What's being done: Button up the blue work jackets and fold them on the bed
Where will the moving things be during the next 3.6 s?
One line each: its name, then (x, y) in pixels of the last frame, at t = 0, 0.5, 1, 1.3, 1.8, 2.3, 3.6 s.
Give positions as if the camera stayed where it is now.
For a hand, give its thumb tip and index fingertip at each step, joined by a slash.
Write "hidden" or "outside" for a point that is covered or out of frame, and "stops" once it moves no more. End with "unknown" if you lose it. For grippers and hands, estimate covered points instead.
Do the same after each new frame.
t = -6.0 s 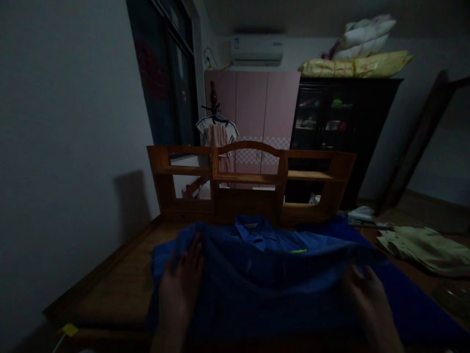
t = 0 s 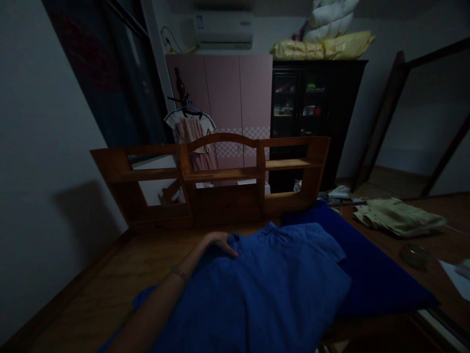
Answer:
blue work jacket with neon stripe: (253, 289) (249, 293) (248, 269) (234, 257) (185, 214) (241, 295) (340, 255)
left hand: (235, 257)/(232, 247) (226, 229)/(228, 223) (161, 167)/(161, 145) (169, 168)/(165, 157) (96, 143)/(78, 129) (237, 213)/(236, 205) (324, 182)/(327, 180)

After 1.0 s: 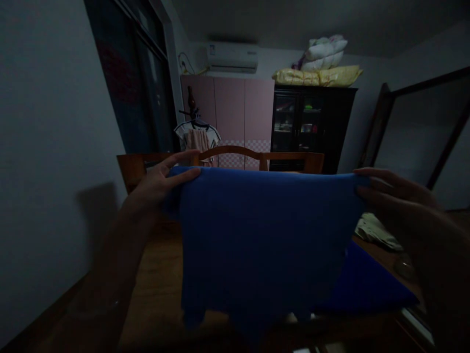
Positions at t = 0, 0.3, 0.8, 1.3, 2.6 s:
blue work jacket with neon stripe: (261, 245) (246, 244) (216, 206) (246, 287) (333, 256)
left hand: (201, 172)/(197, 156) (198, 173)/(192, 165) (154, 153)/(142, 143) (242, 217)/(241, 210) (318, 192)/(321, 190)
right hand: (356, 188)/(353, 171) (305, 178)/(302, 170) (286, 194)/(281, 188) (313, 282)/(311, 285) unknown

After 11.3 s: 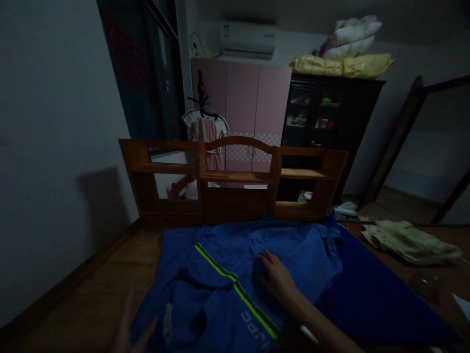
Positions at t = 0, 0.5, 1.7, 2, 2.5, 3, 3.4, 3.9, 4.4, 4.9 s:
blue work jacket with neon stripe: (242, 279) (236, 281) (233, 288) stops
right hand: (264, 275)/(260, 254) (257, 306)/(250, 292) (222, 254)/(220, 256) stops

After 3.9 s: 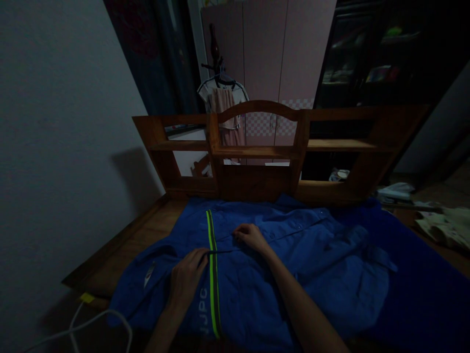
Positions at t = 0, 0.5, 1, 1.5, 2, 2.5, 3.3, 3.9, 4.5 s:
blue work jacket with neon stripe: (248, 267) (248, 267) (247, 267) (248, 267) (248, 268) (249, 267) (245, 268) (246, 256) (247, 261)
left hand: (206, 258)/(210, 251) (205, 263)/(212, 256) (205, 262)/(214, 258) (205, 258)/(219, 256) (209, 252)/(215, 255) (207, 247)/(211, 247) (233, 254)/(233, 242) (242, 243)/(245, 241) (241, 243)/(245, 242)
right hand: (236, 233)/(234, 234) (236, 233)/(234, 234) (236, 233)/(234, 234) (236, 233)/(234, 234) (237, 233)/(234, 234) (237, 233)/(234, 234) (244, 235)/(244, 236) (258, 231)/(256, 235) (258, 231)/(256, 235)

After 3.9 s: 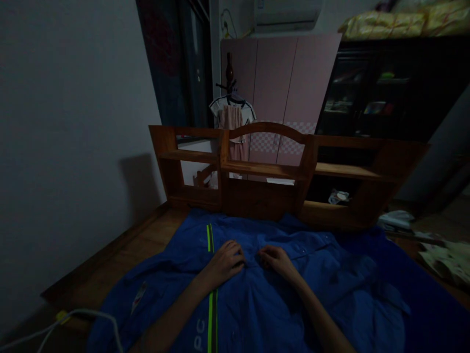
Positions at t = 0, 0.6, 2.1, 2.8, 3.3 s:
blue work jacket with neon stripe: (248, 281) (249, 288) stops
left hand: (245, 266)/(248, 264) (244, 266)/(248, 265) (243, 272)/(255, 272) (244, 257)/(249, 259) (271, 269)/(280, 258)
right hand: (262, 253)/(259, 257) (262, 253)/(259, 257) (261, 254)/(258, 256) (293, 237)/(288, 236) (295, 240)/(292, 239)

